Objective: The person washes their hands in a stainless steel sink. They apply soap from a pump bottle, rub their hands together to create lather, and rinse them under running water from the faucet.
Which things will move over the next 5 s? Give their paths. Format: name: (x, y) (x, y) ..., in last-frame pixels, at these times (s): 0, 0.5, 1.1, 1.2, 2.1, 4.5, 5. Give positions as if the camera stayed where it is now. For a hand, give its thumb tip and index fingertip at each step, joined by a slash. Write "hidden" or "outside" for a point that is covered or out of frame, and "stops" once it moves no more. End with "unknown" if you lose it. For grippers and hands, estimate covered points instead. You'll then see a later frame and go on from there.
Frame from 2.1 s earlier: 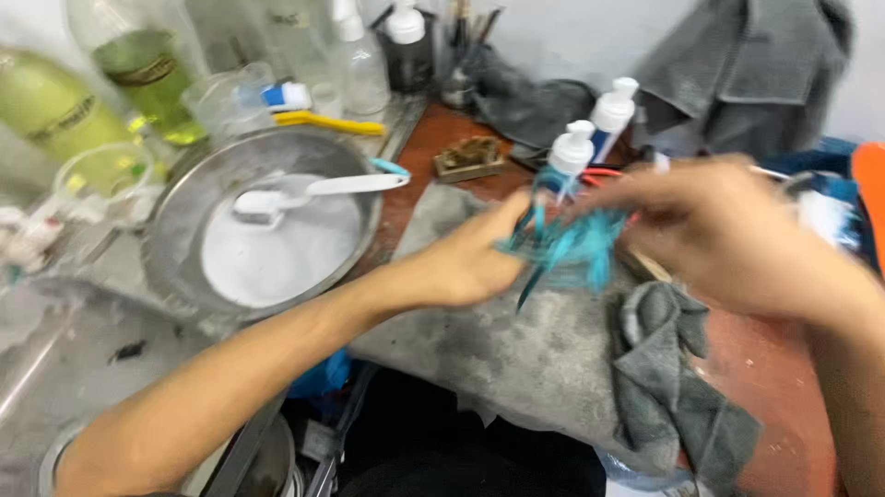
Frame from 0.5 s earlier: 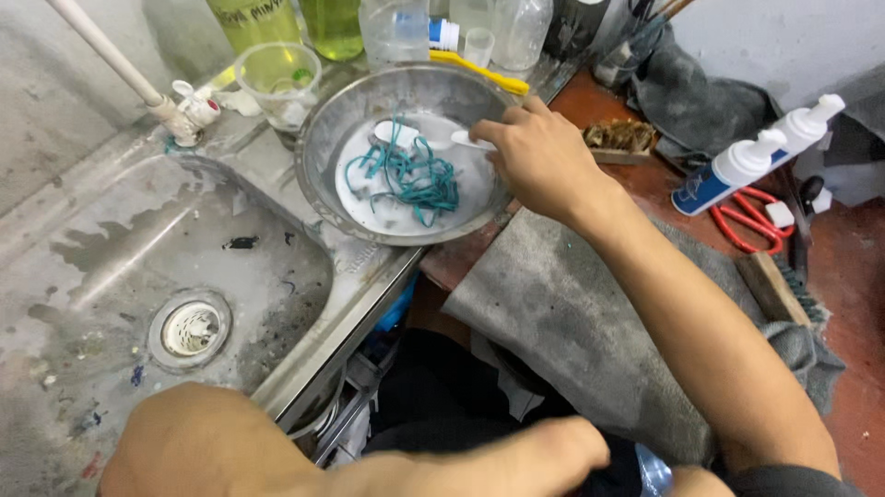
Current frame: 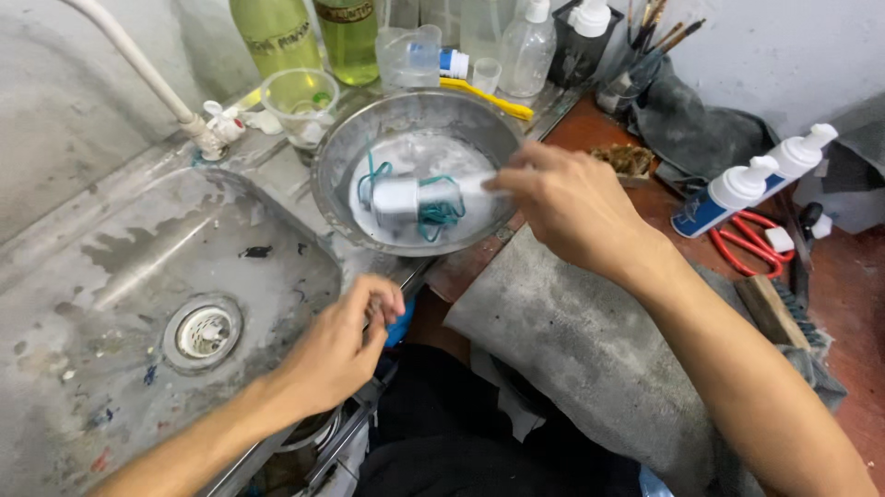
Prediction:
white long-handled brush: (449, 191) (483, 160) (480, 173) (463, 196) (406, 184) hidden hidden
left hand: (380, 323)/(393, 313) (391, 343)/(405, 332) (390, 344)/(406, 328) (392, 343)/(406, 331) (372, 332)/(386, 323) unknown
right hand: (517, 193)/(492, 188) (543, 183)/(526, 191) (542, 190)/(527, 202) (526, 207)/(514, 212) (455, 188)/(434, 180) (215, 189)/(211, 172) (229, 195)/(230, 175)

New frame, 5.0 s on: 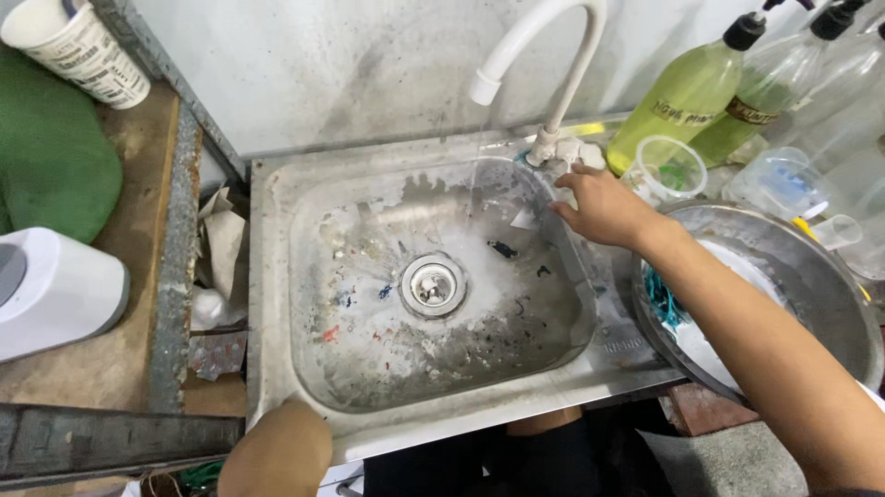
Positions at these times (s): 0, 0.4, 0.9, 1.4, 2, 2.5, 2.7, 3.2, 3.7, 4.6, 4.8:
white long-handled brush: hidden hidden (697, 294) (728, 310) (721, 309) (752, 314) (816, 297) (773, 309) (866, 297) outside outside
left hand: (269, 479)/(273, 495) (467, 429)/(461, 446) (548, 406)/(553, 420) (549, 394)/(558, 408) (552, 391)/(561, 400) (551, 389)/(562, 401) (552, 390)/(560, 401) (559, 391)/(564, 401) stops
right hand: (555, 210)/(560, 192) (584, 182)/(570, 178) (573, 189)/(571, 171) (756, 333)/(747, 310) (742, 337)/(743, 319) (790, 359)/(773, 337) (845, 336)/(846, 331) (790, 337)/(782, 315) (880, 322)/(882, 302) (781, 325)/(779, 279) (674, 336)/(664, 275)

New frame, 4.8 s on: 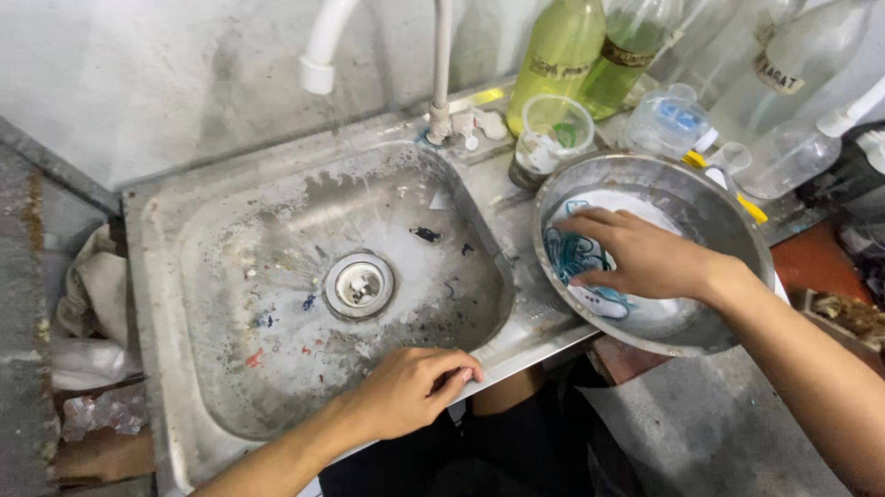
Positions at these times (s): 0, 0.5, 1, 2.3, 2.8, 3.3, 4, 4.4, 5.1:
beige shoelaces: (534, 166) (534, 161) (545, 108) (425, 222) (438, 217) (406, 244) (393, 292) (392, 294) (380, 276)
blue and white foam pump bottle: hidden hidden hidden hidden hidden hidden (426, 282) (427, 271) (413, 268)
left hand: (468, 380)/(480, 384) (461, 378)/(474, 387) (459, 332)/(479, 325) (410, 196)/(433, 213) (446, 219)/(451, 201) (396, 225)/(439, 229) (369, 264)/(400, 249) (364, 260)/(403, 248) (351, 258)/(382, 250)
right hand: (577, 294)/(562, 235) (541, 164)/(537, 164) (560, 110)/(553, 97) unknown

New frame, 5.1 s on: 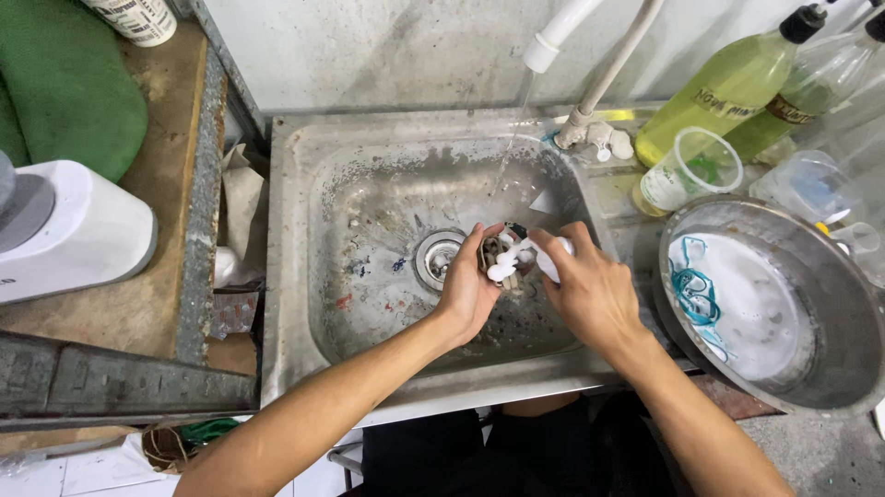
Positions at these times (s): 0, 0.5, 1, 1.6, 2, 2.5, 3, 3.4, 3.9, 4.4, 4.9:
beige shoelaces: (496, 258) (501, 262) (487, 242) (449, 226) hidden hidden hidden hidden hidden hidden hidden
blue and white foam pump bottle: (552, 258) (659, 184) (661, 192) stops
left hand: (481, 234)/(505, 235) (483, 230)/(511, 233) (476, 228)/(504, 223) (446, 175)/(474, 155) (421, 183)/(446, 160) (423, 179)/(454, 162) (431, 188)/(455, 167) (436, 178)/(456, 162) (436, 179)/(451, 155) (446, 192)/(473, 179) (454, 187)/(474, 172)
right hand: (552, 277)/(535, 234) (632, 182)/(693, 136) (483, 233)/(481, 200) (436, 177)/(421, 134) (410, 221)/(387, 168) (419, 191)/(400, 135) (437, 172)/(433, 112) (446, 181)/(427, 135) (458, 161)/(448, 104) (444, 196)/(432, 144) (467, 177)/(460, 127)

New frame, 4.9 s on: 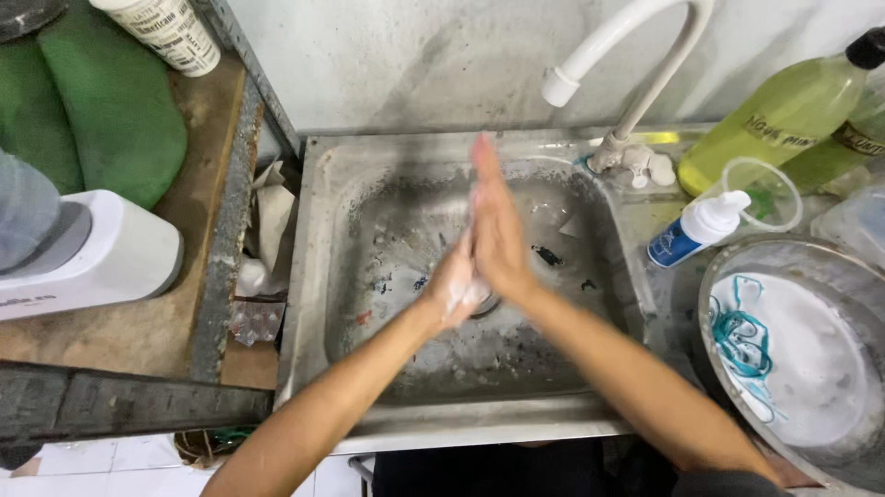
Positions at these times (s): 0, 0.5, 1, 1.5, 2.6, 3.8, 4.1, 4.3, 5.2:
beige shoelaces: hidden hidden hidden hidden hidden (489, 234) (468, 196) (455, 202) (461, 230)
left hand: (465, 217)/(489, 200) (472, 216)/(487, 214) (462, 212)/(490, 200) (454, 201)/(487, 203) (459, 217)/(490, 206) (477, 214)/(509, 199) (469, 209)/(473, 205) (452, 192)/(463, 182) (413, 150)/(441, 180)
right hand: (471, 213)/(468, 160) (476, 208)/(467, 160) (461, 203)/(448, 163) (465, 218)/(463, 170) (482, 206)/(474, 160) (510, 177)/(485, 218) (480, 210)/(479, 181) (467, 212)/(467, 185) (468, 231)/(475, 248)

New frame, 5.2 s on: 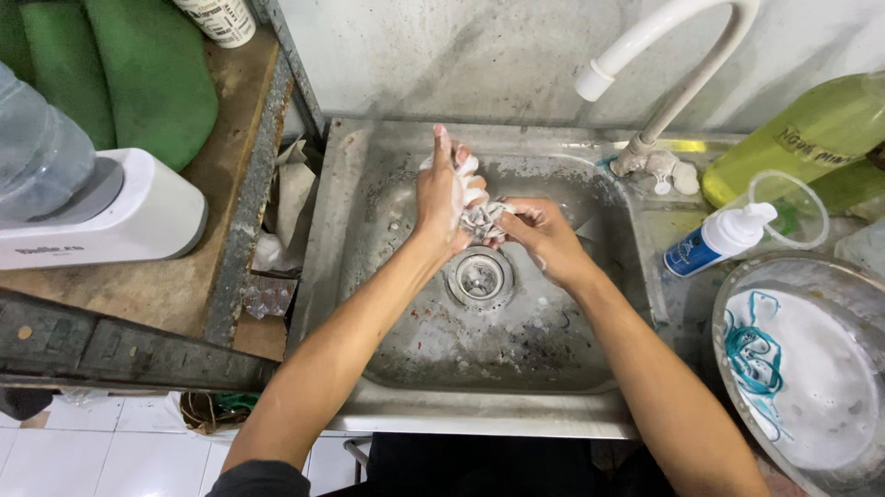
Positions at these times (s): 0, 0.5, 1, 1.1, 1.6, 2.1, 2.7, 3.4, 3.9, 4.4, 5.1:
beige shoelaces: (481, 218) (516, 182) (501, 170) (478, 165) (438, 211) (442, 208) (436, 258) (467, 207) (486, 182) (464, 189) (479, 224)
left hand: (440, 134)/(465, 167) (521, 200)/(511, 187) (457, 147)/(464, 154) (442, 132)/(447, 137) (438, 111)/(437, 110) (446, 171)/(476, 159) (500, 102)/(538, 90) (460, 229)/(464, 208) (457, 168)/(451, 168) (443, 158)/(427, 160) (494, 204)/(503, 204)
right hand: (488, 219)/(493, 238) (550, 178)/(538, 201) (531, 184)/(523, 190) (511, 201)/(504, 211) (455, 253)/(450, 233) (453, 252)/(447, 209) (428, 267)/(427, 253) (497, 192)/(502, 186) (527, 162)/(520, 198) (550, 171)/(545, 185) (527, 185)/(527, 180)

